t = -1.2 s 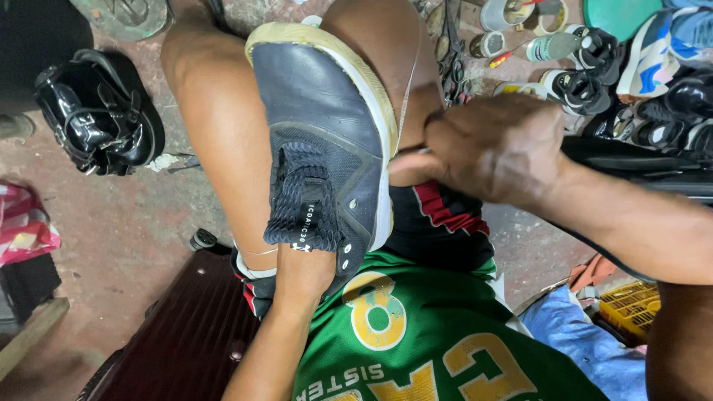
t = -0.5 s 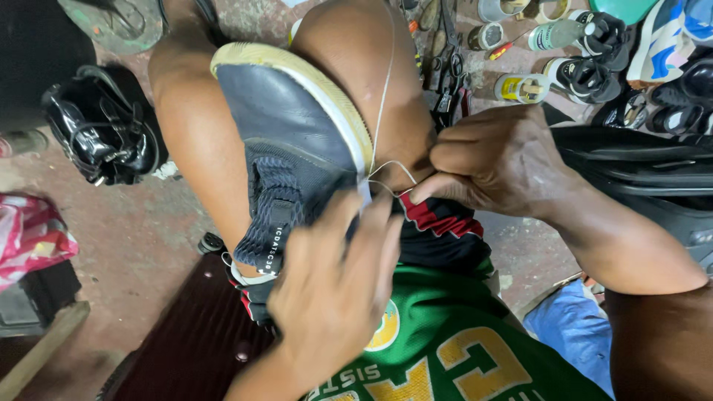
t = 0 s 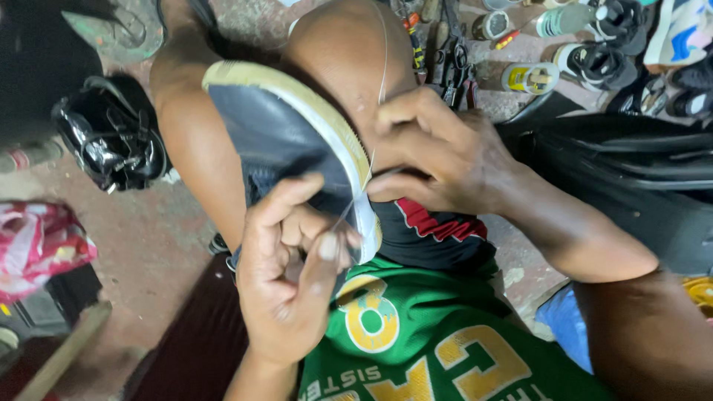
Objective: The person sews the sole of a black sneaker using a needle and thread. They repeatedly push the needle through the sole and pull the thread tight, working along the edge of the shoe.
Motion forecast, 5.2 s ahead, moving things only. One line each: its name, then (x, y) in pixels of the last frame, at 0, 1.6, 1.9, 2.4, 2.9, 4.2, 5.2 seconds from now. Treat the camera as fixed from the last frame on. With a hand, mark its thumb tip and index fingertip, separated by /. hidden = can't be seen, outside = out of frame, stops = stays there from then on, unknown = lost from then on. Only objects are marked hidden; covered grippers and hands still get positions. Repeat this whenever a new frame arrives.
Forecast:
black sneaker with white and tan sole: (299, 156) (285, 161) (293, 185) (291, 185) (293, 182) (281, 175) (310, 197)
brass-handled sewing awl: hidden hidden (465, 177) (403, 193) (399, 194) (370, 202) (500, 140)
white sewing thread: (362, 189) (384, 207) (404, 187) (390, 184) (382, 187) (374, 137) (405, 162)
left hand: (337, 230)/(315, 180) (409, 232)/(343, 152) (266, 278)/(218, 239) (223, 281)/(222, 323) (314, 271)/(308, 252) (307, 248)/(303, 222) (308, 250)/(294, 211)
right hand: (376, 194)/(390, 161) (459, 176)/(442, 144) (467, 172)/(436, 145) (350, 221)/(376, 151) (355, 229)/(368, 150) (329, 189)/(355, 194) (522, 100)/(486, 105)

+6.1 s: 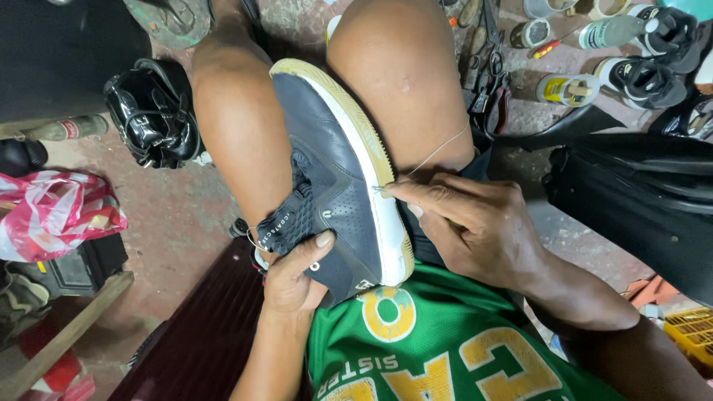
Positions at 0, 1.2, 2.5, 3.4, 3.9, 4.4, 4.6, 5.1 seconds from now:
black sneaker with white and tan sole: (336, 180) (336, 168) (384, 159) (349, 173) (344, 162) (344, 171) (343, 173) (337, 174)
brass-handled sewing awl: (396, 192) (401, 177) (517, 148) (421, 174) (468, 187) (427, 179) (414, 175) hidden
white sewing thread: (435, 153) (435, 153) hidden hidden (433, 160) (409, 177) (402, 177) (432, 156)
left hand: (329, 240)/(324, 202) (371, 252)/(377, 233) (316, 283)/(279, 243) (339, 249)/(346, 219) (369, 245)/(360, 218) (350, 229)/(345, 203) (346, 231)/(342, 204) (344, 219)/(343, 192)
right hand: (420, 206)/(394, 182) (414, 203)/(392, 174) (468, 166)/(465, 159) (417, 199)/(411, 173) (302, 302)/(285, 271) (430, 193)/(415, 179) (438, 181)/(418, 175) (425, 179)/(414, 173)

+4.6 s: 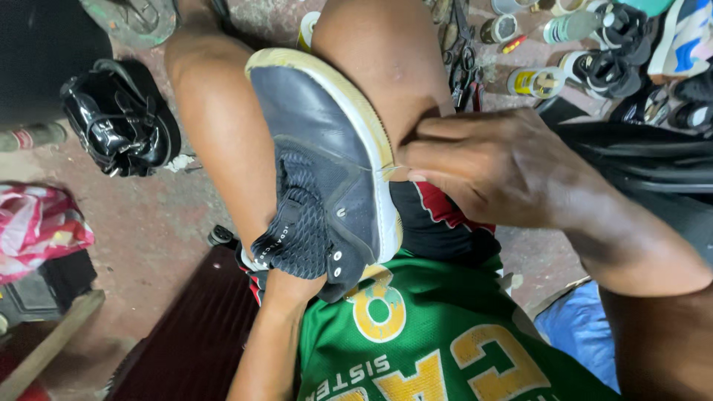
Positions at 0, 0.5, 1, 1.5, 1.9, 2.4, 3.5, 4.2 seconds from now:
white sewing thread: (390, 169) (417, 148) (439, 131) hidden hidden hidden (391, 170) hidden
left hand: (335, 229)/(329, 202) (332, 217)/(329, 190) (331, 245)/(327, 222) (329, 245)/(327, 219) (324, 244)/(324, 218) (326, 242)/(324, 215) (322, 240)/(322, 215) (321, 245)/(323, 223)
right hand: (429, 170)/(409, 165) (415, 169)/(405, 163) (394, 188)/(393, 170) (387, 185)/(436, 170) (391, 179)/(414, 163) (380, 183)/(417, 164) (414, 175)/(403, 196) (386, 191)/(419, 163)

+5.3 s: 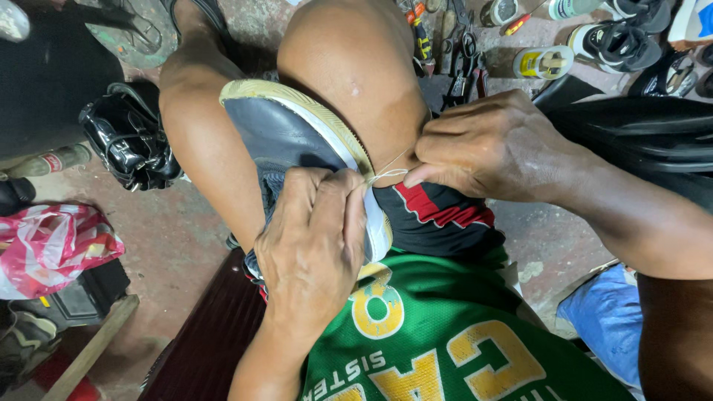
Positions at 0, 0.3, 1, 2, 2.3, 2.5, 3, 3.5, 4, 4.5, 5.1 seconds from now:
black sneaker with white and tan sole: (303, 156) (285, 156) (289, 160) (302, 156) (288, 159) (287, 154) (295, 167) (318, 170) (309, 176) (318, 173) (319, 175)
brass-handled sewing awl: (405, 172) (396, 173) (405, 210) hidden hidden hidden hidden (405, 205) (402, 181) (422, 170) (455, 151)
white sewing thread: (388, 174) (379, 175) (394, 165) (398, 206) (401, 125) (397, 206) (409, 209) (402, 171) (391, 166) (383, 182) (400, 173)
left hand: (360, 189)/(350, 174) (349, 192)/(342, 176) (346, 214)/(344, 195) (417, 226)/(353, 130) (412, 233)/(339, 128) (416, 228)/(336, 123) (335, 260)/(303, 217) (314, 265)/(310, 271) (213, 275)/(213, 290) (317, 236)/(306, 211) (325, 244)/(321, 226)
right hand: (412, 187)/(443, 159) (404, 190)/(434, 166) (414, 218)/(407, 223) (396, 176)/(389, 165) outside (550, 33)/(522, 45) (432, 182)/(422, 147) (368, 229)/(378, 146) (353, 215)/(365, 137) (407, 228)/(401, 130) (414, 166)/(429, 179)

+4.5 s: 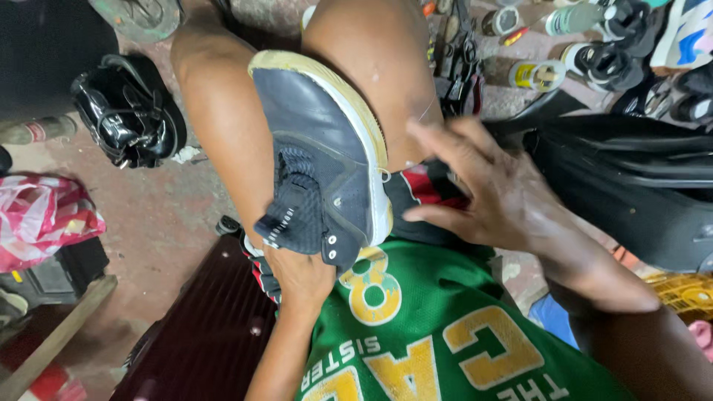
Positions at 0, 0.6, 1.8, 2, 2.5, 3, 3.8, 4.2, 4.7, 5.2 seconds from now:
black sneaker with white and tan sole: (325, 162) (322, 164) (324, 170) (321, 170) (319, 177) (321, 180) (321, 175) (321, 170) (318, 164) (317, 164)
brass-handled sewing awl: (430, 164) (466, 148) (453, 104) (499, 115) (406, 169) (395, 169) (386, 159) (371, 151) hidden hidden
white sewing thread: (385, 175) (404, 167) (407, 124) (431, 133) (443, 142) (443, 142) (443, 142) hidden hidden hidden
left hand: (320, 222)/(311, 197) (324, 232)/(320, 214) (324, 255)/(320, 215) (310, 270)/(316, 227) (320, 268)/(322, 220) (323, 255)/(322, 211) (351, 257)/(350, 224) (366, 247)/(368, 227) (364, 235)/(366, 221) (358, 230)/(357, 214)
right hand: (410, 219)/(414, 125) (427, 159)/(439, 172) (465, 74)/(439, 93) (504, 90)/(475, 99) (417, 176)/(402, 159) (412, 179)/(395, 162) (414, 183)/(393, 154) (403, 161)/(381, 149) (397, 165)/(382, 145) (387, 160)/(384, 146)

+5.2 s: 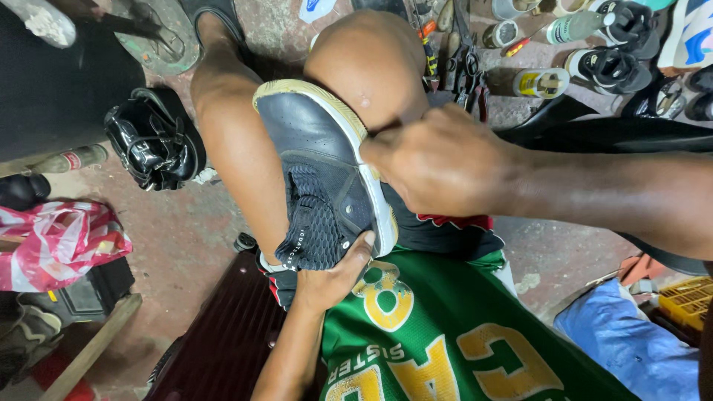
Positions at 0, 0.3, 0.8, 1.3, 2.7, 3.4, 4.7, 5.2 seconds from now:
black sneaker with white and tan sole: (326, 178) (329, 177) (333, 182) (343, 172) (335, 178) (337, 179) (334, 147) (320, 159)
brass-handled sewing awl: hidden hidden (428, 166) (439, 154) (383, 173) hidden hidden (443, 180)
white sewing thread: hidden hidden hidden (292, 264) (284, 254) hidden (387, 172) (401, 188)
left hand: (368, 239)/(366, 224) (371, 238)/(366, 220) (268, 273)/(280, 275) (305, 261)/(277, 247) (341, 191)/(343, 171) (338, 200)/(338, 177) (373, 178)/(372, 162) (405, 205)/(386, 129)
right hand: (391, 171)/(387, 158) (379, 167)/(378, 157) (406, 171)/(398, 164) (415, 160)/(411, 151) (390, 187)/(400, 166) (379, 185)/(400, 170) (408, 215)/(406, 170) (409, 195)/(412, 183)

